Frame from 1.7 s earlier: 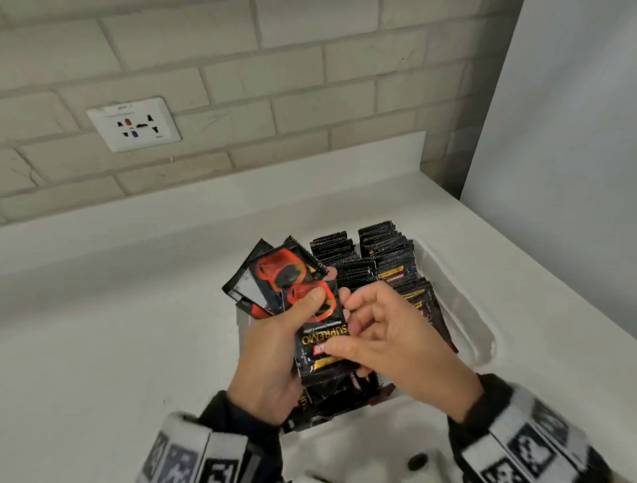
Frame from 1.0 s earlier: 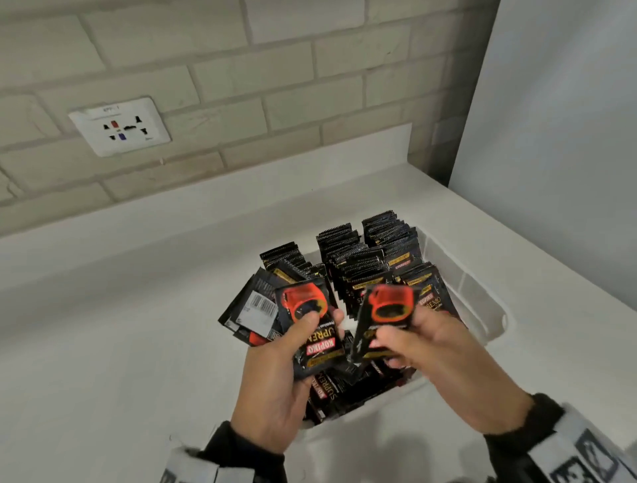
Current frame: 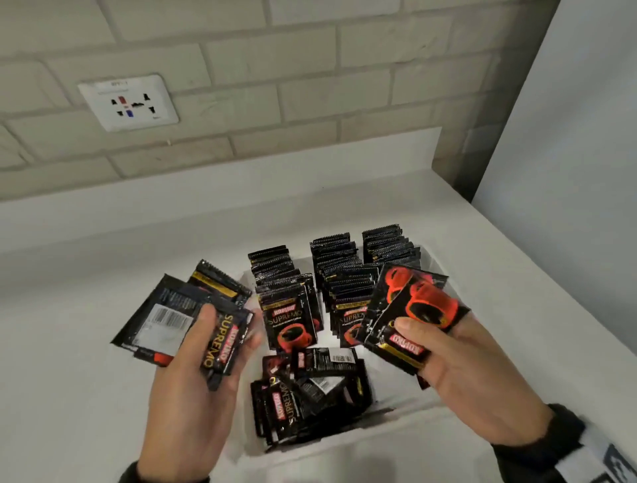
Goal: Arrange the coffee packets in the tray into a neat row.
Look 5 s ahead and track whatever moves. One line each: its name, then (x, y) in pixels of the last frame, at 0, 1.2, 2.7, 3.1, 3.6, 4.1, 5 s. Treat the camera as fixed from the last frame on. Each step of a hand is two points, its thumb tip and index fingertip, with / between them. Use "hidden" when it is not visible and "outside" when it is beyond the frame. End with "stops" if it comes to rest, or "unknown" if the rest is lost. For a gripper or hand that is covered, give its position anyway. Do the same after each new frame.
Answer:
black coffee packet: (418, 324) (307, 282) hidden hidden hidden hidden hidden
small bunch of black coffee packets: (186, 324) (195, 326) (201, 336) (231, 358) (224, 343) (215, 344) (245, 364)
black coffee packet: (189, 327) (199, 334) (217, 343) (271, 364) (291, 366) (286, 339) (316, 348)
left hand: (218, 309)/(222, 278) (198, 316)/(232, 297) (245, 348)/(249, 311) (305, 392)/(295, 333) (260, 349)/(279, 325) (255, 342)/(272, 321) (314, 407)/(316, 363)
right hand: (412, 349)/(381, 294) (320, 290)/(315, 272) (255, 336)/(262, 305) (251, 355)/(259, 328) (276, 342)/(282, 295) (295, 367)/(304, 357) (354, 356)/(330, 366)

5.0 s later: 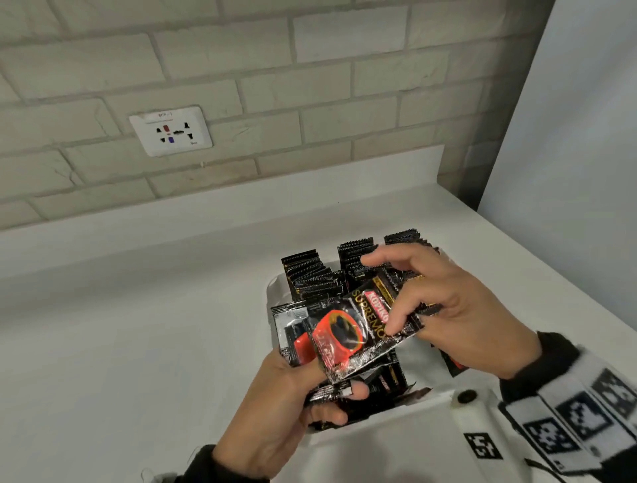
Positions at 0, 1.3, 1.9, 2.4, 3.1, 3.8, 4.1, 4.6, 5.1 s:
small bunch of black coffee packets: (302, 344) (194, 304) (237, 315) (295, 337) (315, 327) (327, 318) stops
black coffee packet: (363, 327) (333, 317) (325, 330) hidden hidden hidden hidden hidden hidden
large bunch of black coffee packets: (373, 388) (373, 388) (373, 388) (373, 388) (373, 388) (373, 388) (336, 388) (348, 390) (343, 392)
left hand: (372, 369)/(364, 340) (200, 285)/(233, 275) (259, 312)/(273, 301) (305, 338)/(331, 330) (325, 319)/(325, 265) (330, 329)/(333, 257) (325, 327)/(323, 258) (330, 325)/(322, 256) (330, 322)/(321, 255)
right hand: (400, 329)/(384, 333) (326, 296)/(310, 289) (318, 311)/(283, 283) (320, 297)/(309, 288) (329, 305)/(322, 306) (338, 389)/(339, 354) (325, 411)/(320, 364) (328, 379)/(324, 370) (323, 402)/(304, 354)

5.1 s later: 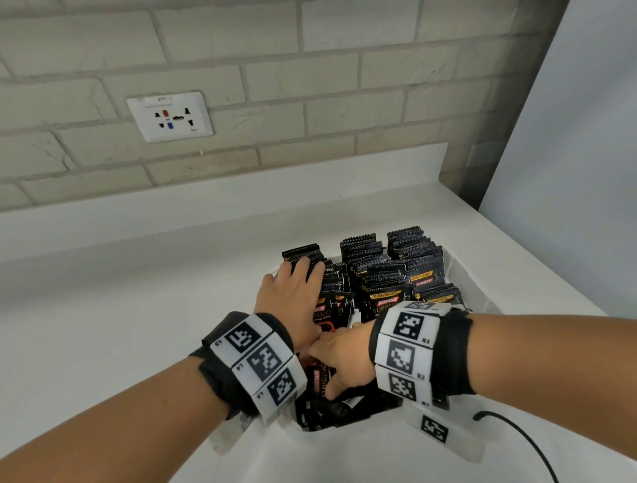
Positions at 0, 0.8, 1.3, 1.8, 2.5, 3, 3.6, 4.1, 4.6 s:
large bunch of black coffee packets: (346, 390) (346, 390) (347, 389) (351, 383) (367, 325) (433, 297) (381, 313) (374, 286) (398, 282)
black coffee packet: hidden hidden hidden hidden hidden (446, 281) (376, 299) (365, 283) (400, 283)
left hand: (331, 318)/(324, 250) (333, 318)/(322, 249) (330, 316)/(321, 249) (326, 319)/(321, 250) (325, 313)/(326, 251) (349, 294)/(332, 242) (363, 284)/(342, 257) (353, 271)/(329, 246) (394, 268)/(374, 249)
right hand: (323, 399)/(303, 350) (333, 408)/(314, 339) (334, 401)/(318, 335) (339, 399)/(328, 366) (351, 337)/(340, 298) (415, 284)/(393, 259) (393, 289)/(393, 260) (383, 357)/(370, 276) (399, 317)/(400, 264)

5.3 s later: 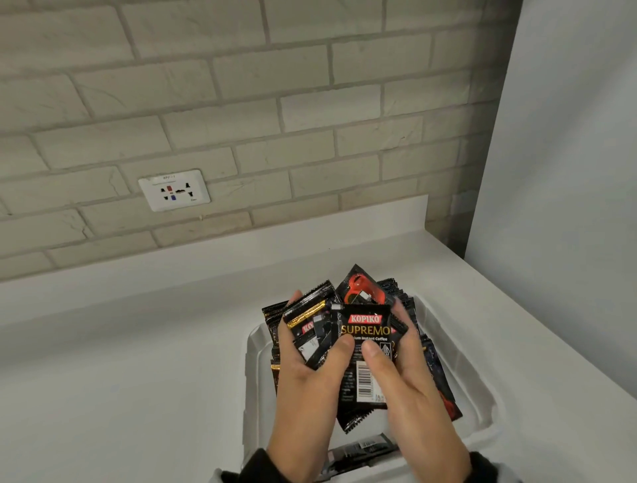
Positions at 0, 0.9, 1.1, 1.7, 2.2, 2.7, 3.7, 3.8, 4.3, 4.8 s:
large bunch of black coffee packets: (343, 344) (353, 359) (349, 366) (326, 377) (314, 383) (296, 352) (284, 358) (286, 357) (290, 353) (204, 337)
black coffee packet: (363, 356) (367, 366) (369, 365) (354, 368) (387, 346) (318, 347) (350, 359) (333, 372) (322, 386) (290, 351)
left hand: (359, 334)/(315, 286) (384, 358)/(348, 320) (362, 354)/(350, 325) (339, 375)/(316, 327) (312, 360)/(305, 331) (314, 341)/(309, 323) (308, 359)/(286, 325) (315, 349)/(292, 323) (303, 364)/(295, 325) (202, 323)/(202, 301)
right hand: (361, 337)/(381, 292) (355, 354)/(389, 299) (367, 369)/(369, 340) (344, 360)/(338, 344) (385, 332)/(372, 321) (305, 362)/(314, 346) (338, 362)/(347, 325) (318, 376)/(336, 331) (304, 382)/(320, 322) (289, 332)/(283, 316)

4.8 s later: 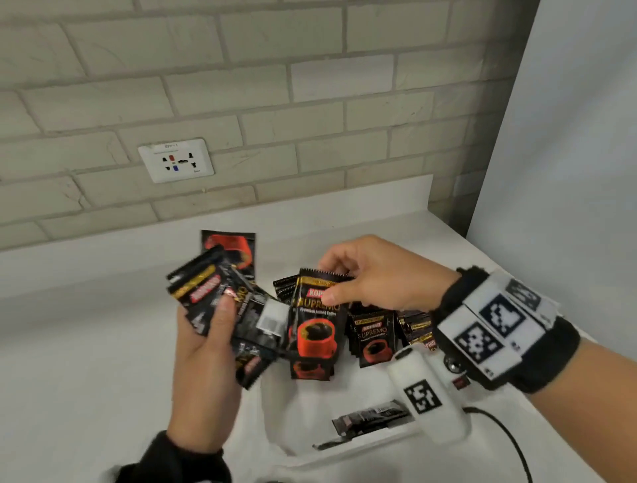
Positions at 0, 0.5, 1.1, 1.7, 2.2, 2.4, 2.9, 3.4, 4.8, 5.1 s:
large bunch of black coffee packets: (227, 304) (180, 308) (213, 317) (268, 311) (276, 319) (275, 316) (254, 316) (250, 319) (255, 324) (279, 316)
black coffee packet: (318, 317) (316, 355) (312, 368) (320, 374) stops
black coffee packet: (261, 317) (217, 316) (241, 328) (308, 332) (374, 282) (394, 288) (407, 314) (399, 323) (376, 337) (380, 354)
black coffee packet: hidden hidden hidden hidden (291, 342) (289, 341) (270, 342) (265, 347) (268, 350) (296, 344)
left hand: (226, 289)/(223, 268) (172, 296)/(176, 270) (209, 304)/(214, 281) (281, 298)/(277, 276) (264, 296)/(273, 275) (261, 298)/(268, 275) (239, 299)/(250, 277) (235, 302)/(244, 278) (242, 307)/(252, 285) (274, 297)/(279, 278)
right hand: (313, 300)/(307, 284) (311, 331)/(306, 328) (305, 334)/(301, 310) (294, 331)/(309, 307) (379, 288)/(382, 270) (389, 301)/(384, 275) (393, 306)/(393, 283) (394, 294)/(381, 290) (370, 318)/(376, 303) (320, 335)/(331, 314)

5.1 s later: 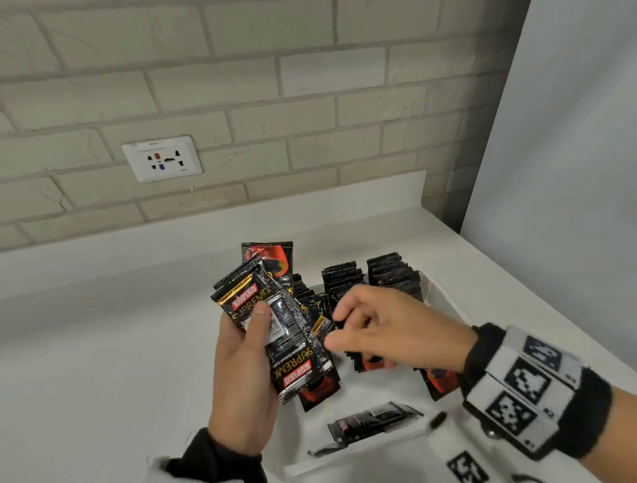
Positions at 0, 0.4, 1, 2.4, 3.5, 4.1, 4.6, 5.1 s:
large bunch of black coffee packets: (271, 321) (252, 306) (312, 353) (243, 329) (305, 333) (306, 336) (298, 335) (298, 341)
black coffee packet: (289, 351) (302, 366) (350, 347) (372, 346) (379, 376) stops
black coffee packet: hidden (249, 313) (306, 343) (236, 326) (305, 331) (385, 286) (371, 296) (323, 320)
left hand: (266, 301)/(271, 281) (248, 300)/(257, 282) (320, 334)/(339, 317) (236, 315)/(250, 296) (305, 334)/(301, 314) (301, 329)/(310, 324) (295, 332)/(292, 331) (303, 325)/(247, 270)
right hand: (314, 340)/(325, 318) (319, 368)/(317, 331) (381, 308)/(368, 312) (367, 326)/(374, 315) (310, 343)/(330, 338) (373, 303)/(363, 291) (365, 311)/(367, 306) (360, 339)/(345, 347)

